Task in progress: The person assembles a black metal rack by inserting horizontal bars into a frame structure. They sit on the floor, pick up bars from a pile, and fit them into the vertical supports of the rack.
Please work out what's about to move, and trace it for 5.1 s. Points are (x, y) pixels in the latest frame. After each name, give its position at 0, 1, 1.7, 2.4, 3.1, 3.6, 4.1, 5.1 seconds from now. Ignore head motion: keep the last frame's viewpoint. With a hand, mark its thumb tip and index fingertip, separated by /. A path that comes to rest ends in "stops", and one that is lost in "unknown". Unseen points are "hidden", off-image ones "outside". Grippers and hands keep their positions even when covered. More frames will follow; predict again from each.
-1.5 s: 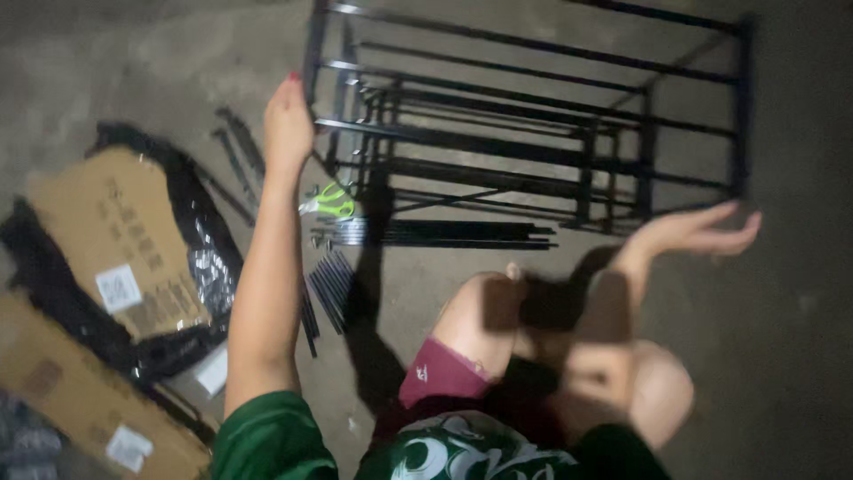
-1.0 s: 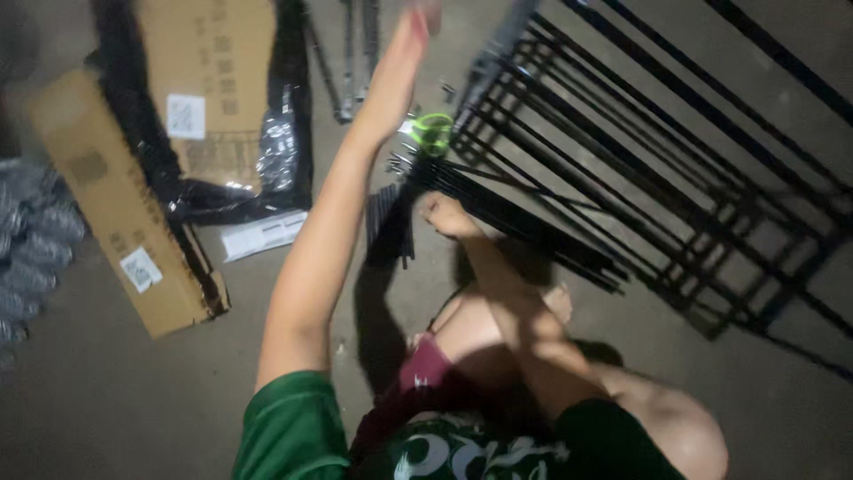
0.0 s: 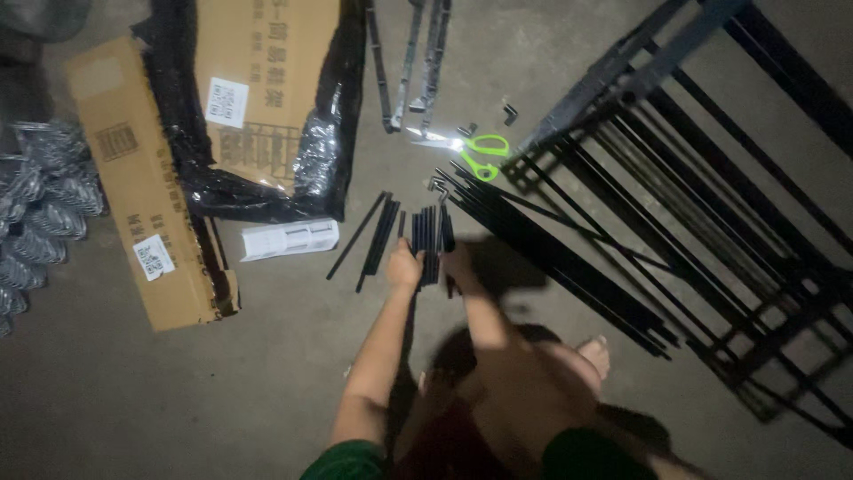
short black rod: (446, 233) (482, 209) outside outside outside outside outside outside
short black rod: (435, 240) (478, 210) (589, 127) (601, 117) (594, 112) (607, 97) (616, 109) (636, 106)
short black rod: (428, 240) (472, 206) (584, 99) (597, 93) (593, 84) (609, 68) (619, 84) (619, 113)
short black rod: (421, 243) (462, 199) (586, 99) (600, 93) (596, 84) (612, 67) (623, 84) (610, 116)
left hand: (422, 252)/(407, 244) (468, 196)/(486, 186) (664, 107)/(618, 109) (655, 112)/(620, 132) (651, 100)/(605, 127) (658, 98)/(607, 123) (661, 111)/(609, 127) (655, 155)/(627, 118)
right hand: (435, 248)/(439, 249) (480, 218)/(479, 213) outside outside outside outside outside (692, 91)/(670, 84)

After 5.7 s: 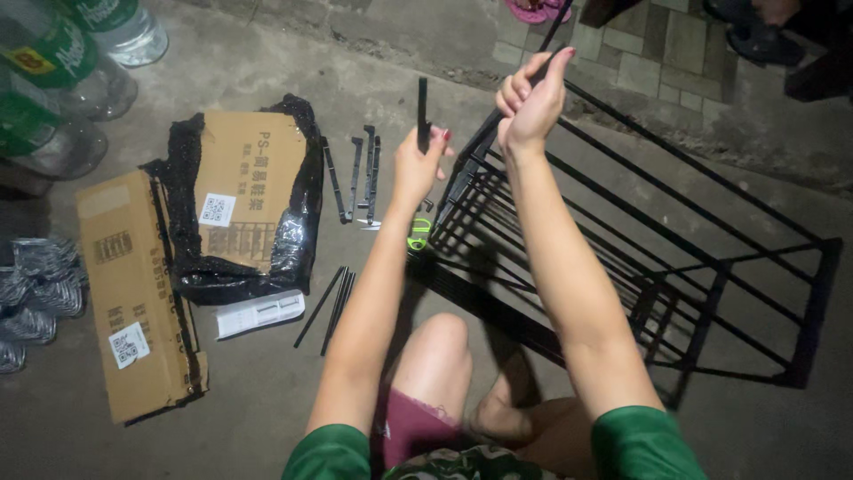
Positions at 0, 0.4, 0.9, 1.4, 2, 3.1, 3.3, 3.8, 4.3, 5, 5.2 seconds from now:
short black rod: (522, 93) (502, 100) (487, 104) (493, 113) (487, 120) (476, 119) stops
short black rod: (424, 123) (439, 156) (439, 159) (435, 162) (444, 162) (815, 294) outside outside outside outside outside
short black rod: (421, 123) (436, 155) (436, 158) (432, 161) (442, 161) (767, 299) (779, 271) (706, 224) (716, 220) (722, 207) (722, 209)
left hand: (445, 140)/(444, 138) (461, 172)/(460, 155) (460, 172)/(462, 156) (459, 172)/(461, 156) (461, 171)/(461, 159) (756, 321)/(736, 309) (744, 281)/(724, 275) (699, 242)/(676, 242) (703, 235)/(687, 232) (705, 225)/(687, 225) (706, 226)/(687, 226)
right hand: (574, 57)/(531, 75) (539, 59)/(504, 86) (515, 71)/(487, 104) (512, 92)/(485, 117) (505, 90)/(481, 109) outside outside outside outside outside outside

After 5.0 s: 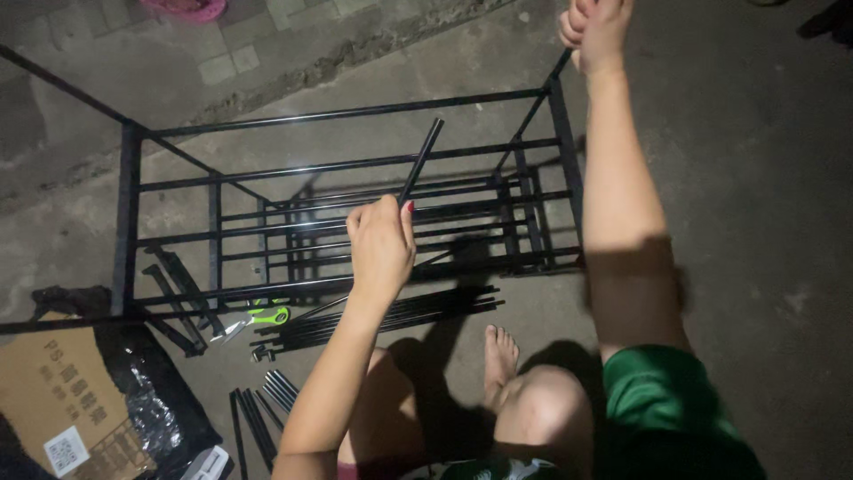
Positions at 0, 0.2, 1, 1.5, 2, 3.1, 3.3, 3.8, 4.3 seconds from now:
short black rod: (580, 36) (586, 34) (568, 67) (568, 67) (568, 67) (568, 67) (568, 67) hidden hidden
short black rod: (417, 171) (419, 173) (634, 222) (682, 227) (660, 239) (642, 234) (642, 234) hidden hidden
left hand: (410, 208)/(400, 215) (411, 208)/(400, 216) (546, 269)/(543, 244) (600, 267)/(589, 228) (608, 269)/(607, 238) (333, 283)/(292, 238) (332, 285)/(293, 241) (250, 375)/(244, 365) (287, 383)/(286, 382)
right hand: outside/(600, 21) outside/(601, 25) (690, 210)/(630, 215) (759, 214)/(686, 237) (703, 236)/(652, 244) (454, 272)/(471, 223) (453, 275)/(468, 228) (367, 331)/(365, 318) (351, 318)/(340, 298)

